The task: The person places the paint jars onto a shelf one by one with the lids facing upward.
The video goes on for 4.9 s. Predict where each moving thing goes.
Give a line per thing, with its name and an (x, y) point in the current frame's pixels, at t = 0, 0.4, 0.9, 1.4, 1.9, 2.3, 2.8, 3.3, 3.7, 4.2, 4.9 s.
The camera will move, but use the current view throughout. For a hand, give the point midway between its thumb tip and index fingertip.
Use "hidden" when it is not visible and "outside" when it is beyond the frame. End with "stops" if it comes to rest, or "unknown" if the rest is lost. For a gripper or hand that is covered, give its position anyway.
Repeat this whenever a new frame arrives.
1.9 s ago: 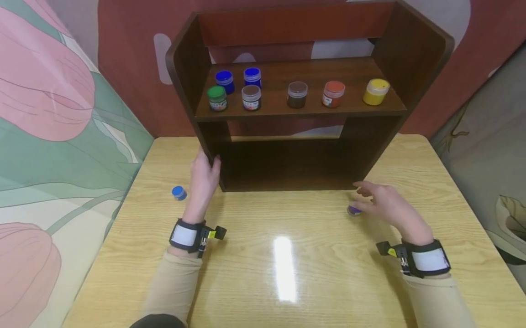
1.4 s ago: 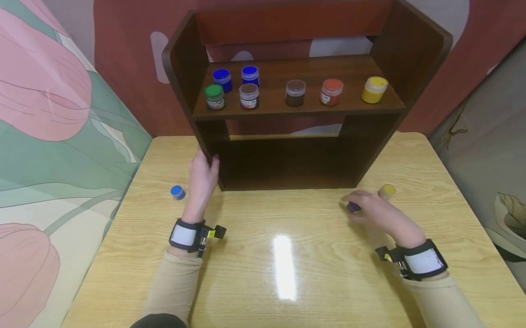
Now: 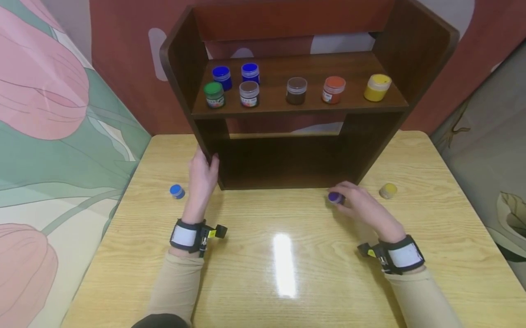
small purple paint jar: (334, 198) (331, 198) (330, 200) (330, 201) (329, 196) (329, 186) (328, 168) (326, 151) (325, 142) (325, 120) (317, 76)
right hand: (334, 199) (330, 200) (329, 202) (328, 202) (327, 197) (328, 187) (329, 169) (328, 153) (326, 144) (326, 123) (318, 76)

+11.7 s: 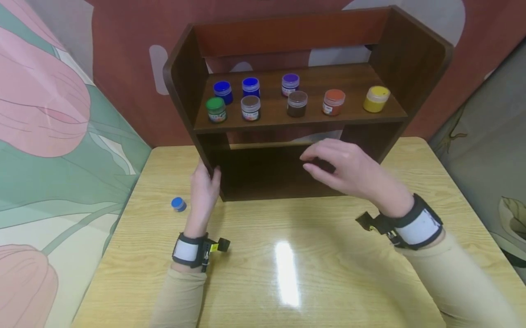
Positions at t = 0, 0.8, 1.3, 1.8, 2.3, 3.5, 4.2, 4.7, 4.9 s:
small ochre-yellow paint jar: hidden hidden hidden hidden (391, 196) (387, 197) (381, 198) (380, 193) (380, 193)
right hand: (305, 164) (335, 185) (356, 186) (369, 190) (385, 189) (383, 197) (380, 198) (379, 194) (378, 193)

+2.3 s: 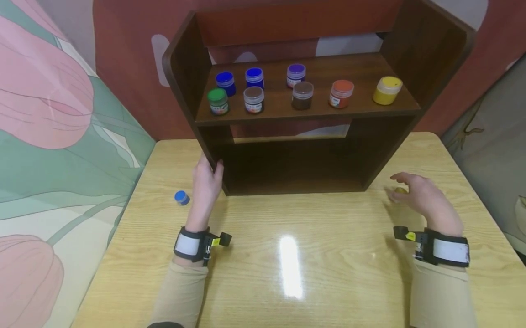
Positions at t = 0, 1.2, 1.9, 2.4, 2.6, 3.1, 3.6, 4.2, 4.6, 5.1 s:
small ochre-yellow paint jar: (399, 193) (395, 195) (389, 196) (388, 191) (388, 190) (379, 193) (371, 192) (362, 187) (358, 183) (355, 175)
right hand: (393, 186) (391, 194) (388, 195) (387, 191) (386, 190) (377, 195) (370, 194) (361, 188) (358, 184) (353, 177)

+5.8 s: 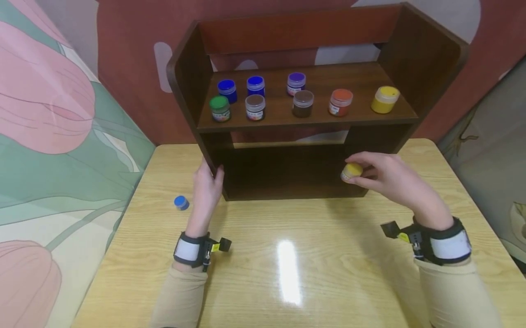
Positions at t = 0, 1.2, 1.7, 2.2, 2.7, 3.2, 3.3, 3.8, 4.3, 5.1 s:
small ochre-yellow paint jar: (352, 172) (347, 152) (347, 145) (350, 135) (351, 124) (352, 112) (351, 109) (347, 101) (347, 88) (344, 77)
right hand: (351, 174) (347, 155) (348, 148) (352, 138) (352, 127) (354, 111) (353, 110) (349, 98) (346, 85) (342, 73)

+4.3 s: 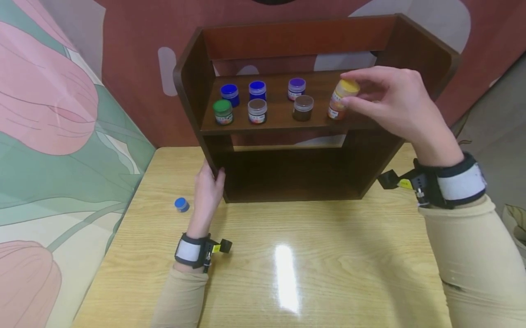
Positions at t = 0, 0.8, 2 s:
small ochre-yellow paint jar: (345, 93) (342, 83) (344, 73)
right hand: (345, 90) (341, 79) (344, 69)

